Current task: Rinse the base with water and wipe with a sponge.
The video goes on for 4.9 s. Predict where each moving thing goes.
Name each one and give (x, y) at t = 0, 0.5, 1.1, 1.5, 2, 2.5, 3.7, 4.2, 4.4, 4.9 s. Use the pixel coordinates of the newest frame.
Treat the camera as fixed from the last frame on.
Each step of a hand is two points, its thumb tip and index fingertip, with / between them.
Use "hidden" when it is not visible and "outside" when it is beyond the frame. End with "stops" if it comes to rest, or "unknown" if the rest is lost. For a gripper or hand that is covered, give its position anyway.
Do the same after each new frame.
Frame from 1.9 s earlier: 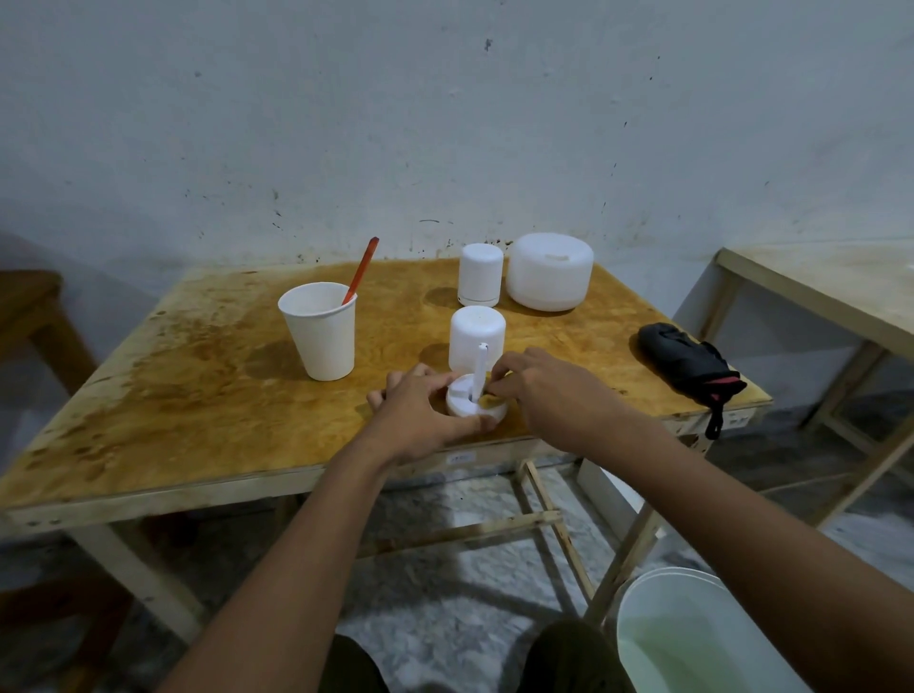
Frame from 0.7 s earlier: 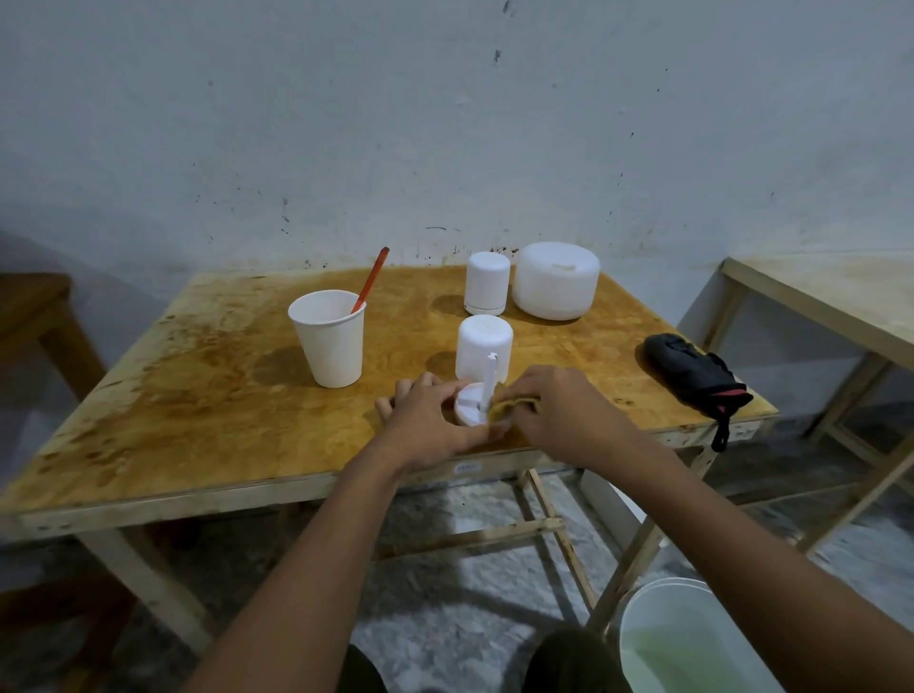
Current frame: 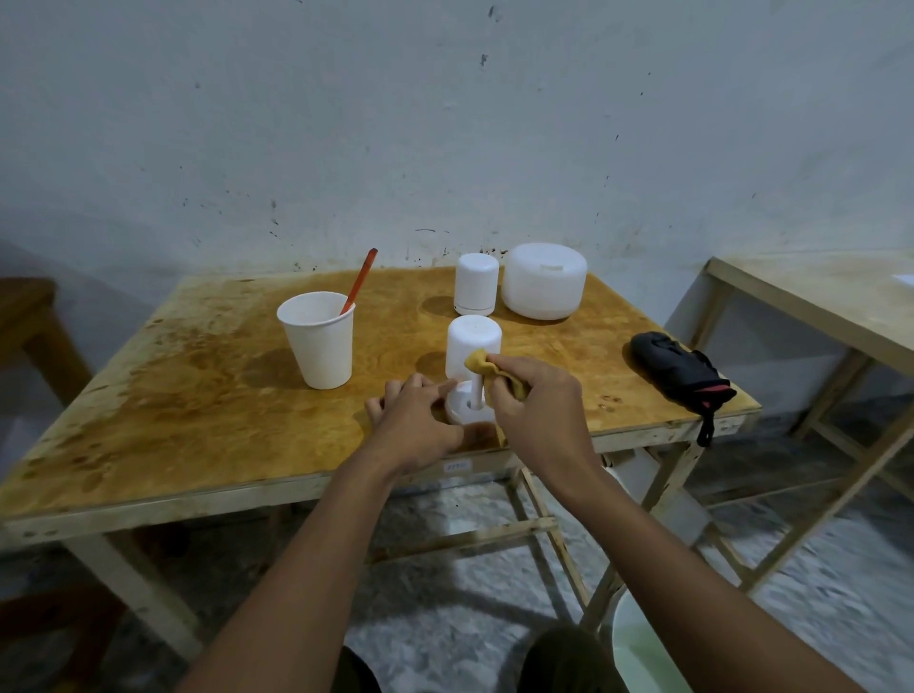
yellow sponge cloth: (493, 370) (491, 363) (540, 347) (513, 340) (479, 331) hidden (491, 398) (481, 409) (475, 413) (473, 413)
left hand: (478, 417)/(458, 369) (487, 416)/(459, 371) (486, 416)/(457, 382) (452, 410)/(458, 372) (464, 412)/(454, 371) (494, 416)/(469, 371) (486, 419)/(466, 376) (481, 427)/(466, 376) (473, 418)/(449, 399) (476, 421)/(459, 391)
right hand: (497, 375)/(482, 352) (500, 374)/(484, 342) (495, 402)/(490, 397) (487, 428)/(464, 416) (502, 343)/(480, 313) (501, 380)/(481, 381) (507, 405)/(479, 391) (501, 409)/(470, 398) (486, 413)/(458, 404) (484, 415)/(458, 405)

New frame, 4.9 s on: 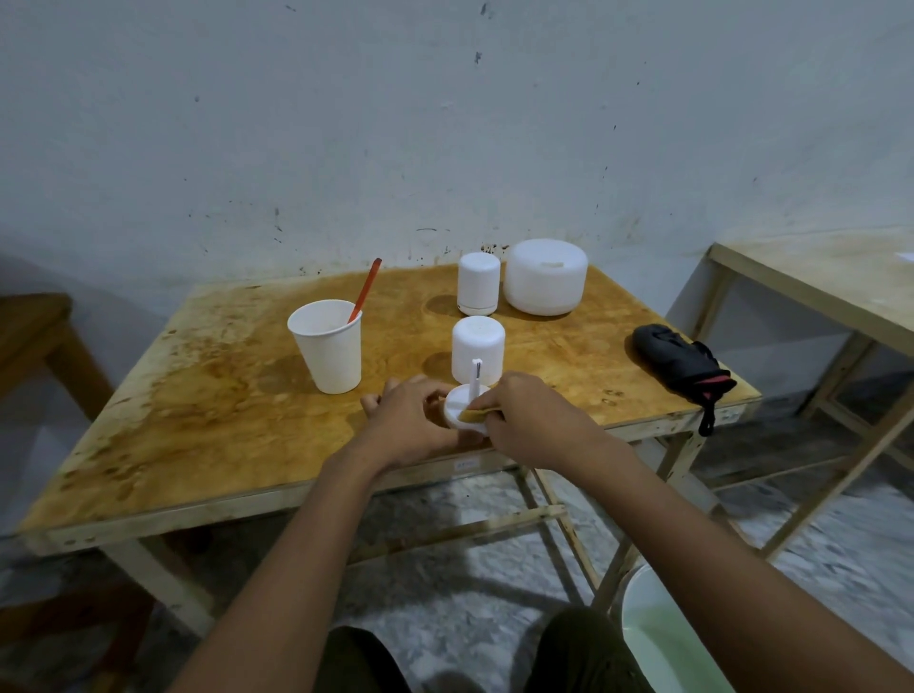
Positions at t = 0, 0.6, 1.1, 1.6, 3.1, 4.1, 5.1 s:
yellow sponge cloth: (480, 413) (478, 415) (487, 430) (501, 396) (486, 385) (496, 395) (487, 397)
left hand: (483, 421)/(465, 392) (480, 415)/(461, 375) (477, 425)/(454, 384) (475, 427)/(452, 379) (458, 422)/(433, 386) (467, 424)/(447, 387) (452, 426)/(446, 389)
right hand: (490, 415)/(465, 406) (498, 409)/(462, 402) (492, 434)/(464, 412) (500, 396)/(474, 380) (468, 378)/(466, 367) (475, 376)/(479, 374) (469, 377)/(474, 379)

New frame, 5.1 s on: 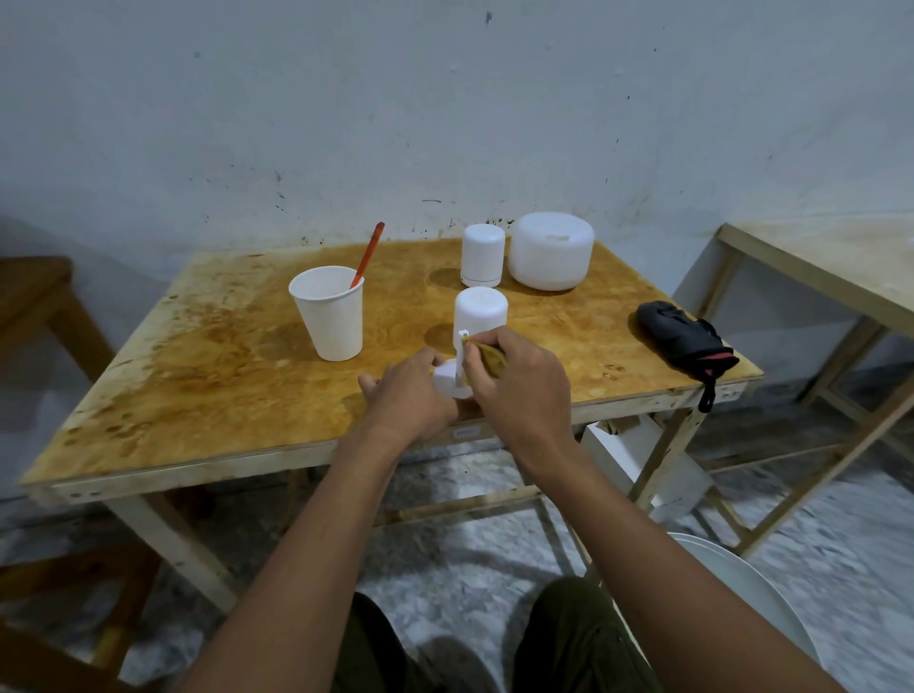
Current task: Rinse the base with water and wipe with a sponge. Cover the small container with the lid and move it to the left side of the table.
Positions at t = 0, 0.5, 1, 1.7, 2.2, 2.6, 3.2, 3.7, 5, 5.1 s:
round white base with stem: (454, 380) (455, 378) (469, 369) (468, 371) (469, 369) (466, 388) (472, 389) (466, 382) (454, 332) (454, 331)
white cylindrical container lid: (480, 313) (480, 313) (480, 313) (472, 317) (489, 281) (471, 340) (470, 339) (471, 337) (455, 294) (454, 294)
yellow sponge cloth: (488, 356) (499, 360) (571, 308) (594, 339) stops
left hand: (452, 395)/(447, 359) (478, 386)/(456, 350) (487, 376)/(457, 346) (482, 377)/(452, 342) (483, 378)/(446, 347) (469, 384)/(435, 340) (476, 370)/(445, 333) (477, 377)/(448, 332) (476, 333)/(435, 293) (475, 335)/(435, 293)
right hand: (470, 345)/(475, 347) (481, 354)/(477, 349) (582, 312)/(580, 290) (472, 301)/(471, 282) (493, 268)/(499, 246) (460, 344)/(471, 294) (462, 345)/(472, 296) (464, 345)/(475, 294) (466, 274)/(494, 257) (468, 276)/(498, 257)

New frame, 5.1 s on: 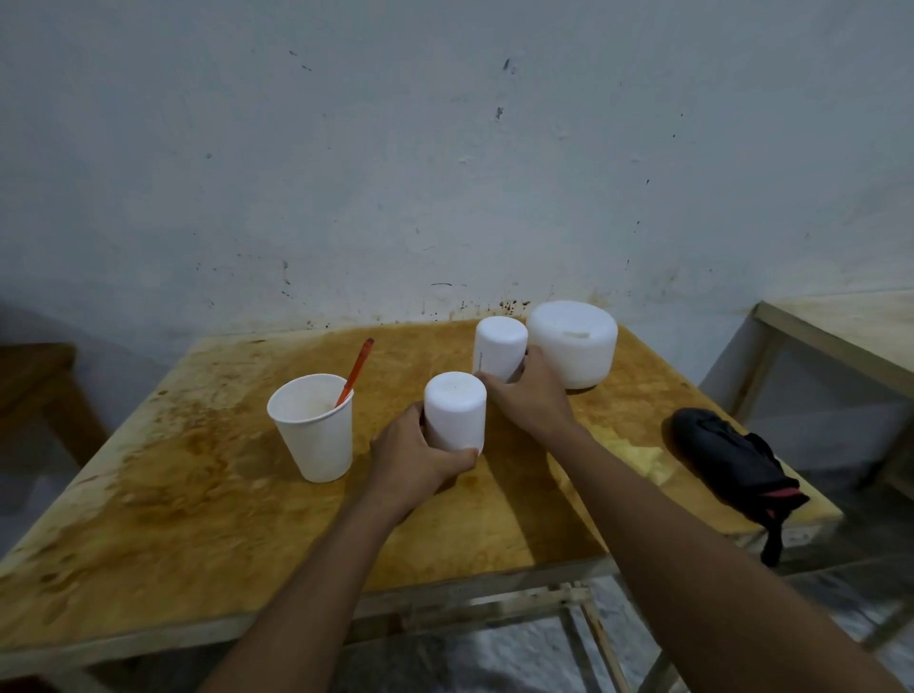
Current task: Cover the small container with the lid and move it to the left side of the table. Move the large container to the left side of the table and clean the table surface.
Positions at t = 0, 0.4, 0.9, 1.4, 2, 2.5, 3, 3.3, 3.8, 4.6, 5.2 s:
round white base with stem: (456, 449) (426, 474) (176, 564) (66, 572) (78, 560) (85, 558) (85, 558) (83, 558) (71, 574) stops
white cylindrical container lid: (454, 410) (424, 432) (150, 521) (26, 535) (41, 519) (49, 516) (50, 516) (49, 518) (49, 528) stops
small white cylindrical container: (500, 349) (498, 377) (269, 468) (136, 453) (131, 432) (135, 432) (136, 427) (141, 440) stops
left hand: (480, 454)/(437, 399) (455, 479)/(412, 411) (211, 570)/(162, 487) (103, 559)/(37, 521) (117, 538)/(44, 513) (114, 535)/(38, 514) (118, 534)/(39, 513) (118, 536)/(33, 515) (134, 612)/(56, 606) (549, 379)/(513, 373) (561, 321)/(533, 331)
right hand: (475, 377)/(509, 353) (472, 407)/(510, 366) (241, 508)/(309, 421) (104, 500)/(173, 432) (103, 478)/(174, 422) (115, 475)/(175, 420) (118, 469)/(178, 415) (134, 485)/(169, 434) (218, 573)/(245, 540) (590, 367)/(594, 357) (599, 322)/(612, 323)

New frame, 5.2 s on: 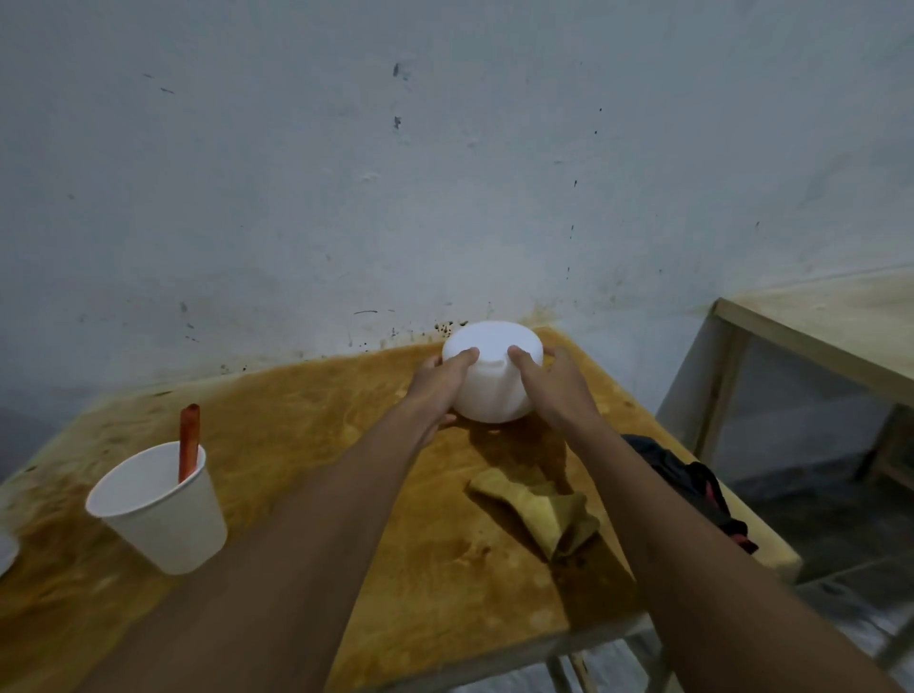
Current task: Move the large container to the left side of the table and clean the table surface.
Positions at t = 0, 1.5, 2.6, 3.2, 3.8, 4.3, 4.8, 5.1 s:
large round white container: (493, 370) outside (47, 434) (60, 437) stops
white paper cup with red utensil: (161, 509) (161, 509) (161, 509) (161, 509) (159, 504) (244, 445) (385, 416) (451, 386)
yellow sponge cloth: (543, 513) (543, 513) (543, 513) (543, 513) (543, 513) (504, 479) (540, 404) (576, 369)
left hand: (475, 347)/(455, 358) outside (1, 419)/outside outside (219, 492)/(96, 464) (291, 434)/(205, 396) (426, 410)/(352, 366) (491, 383)/(421, 339)
right hand: (517, 344)/(539, 341) outside/(53, 318) (51, 403)/(123, 396) outside (284, 543)/(313, 504) (491, 501)/(524, 472) (553, 414)/(550, 423) (587, 375)/(589, 389)

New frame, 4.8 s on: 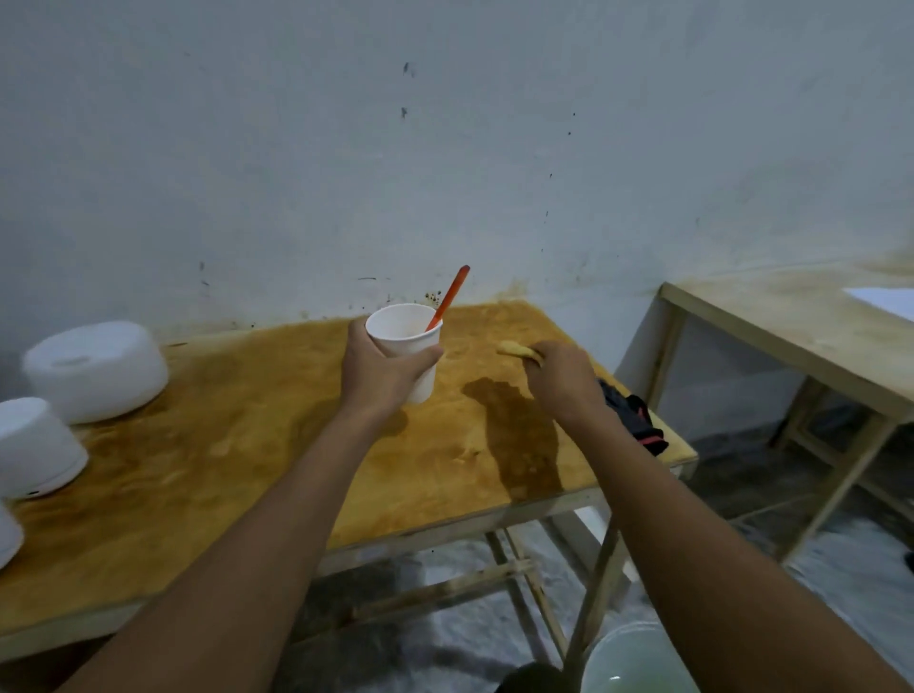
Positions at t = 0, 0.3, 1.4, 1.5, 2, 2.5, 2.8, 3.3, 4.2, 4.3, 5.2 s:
white paper cup with red utensil: (407, 347) (456, 328) (532, 297) stops
yellow sponge cloth: (520, 351) (548, 331) (537, 354) (537, 354) (550, 351) (563, 362) stops
black cloth with red trim: (634, 419) (634, 419) (634, 419) (634, 419) (634, 419) (600, 400) (578, 371) (481, 387) (404, 409) (400, 380) (321, 557)
left hand: (439, 343)/(378, 311) (485, 328)/(430, 294) (555, 293)/(512, 276) (554, 296)/(510, 280) (524, 328)/(490, 310) (515, 405)/(475, 390) (492, 397)/(463, 384) (387, 458)/(349, 441) (352, 462)/(347, 440) (349, 461)/(338, 438) (303, 446)/(321, 424)
right hand: (531, 356)/(527, 364) (557, 332)/(558, 344) (548, 366)/(553, 359) (552, 366)/(554, 358) (550, 352)/(554, 342) (595, 412)/(603, 386) (584, 382)/(583, 355) (491, 396)/(487, 372) (426, 404)/(406, 385) (420, 377)/(403, 362) (364, 541)/(329, 531)

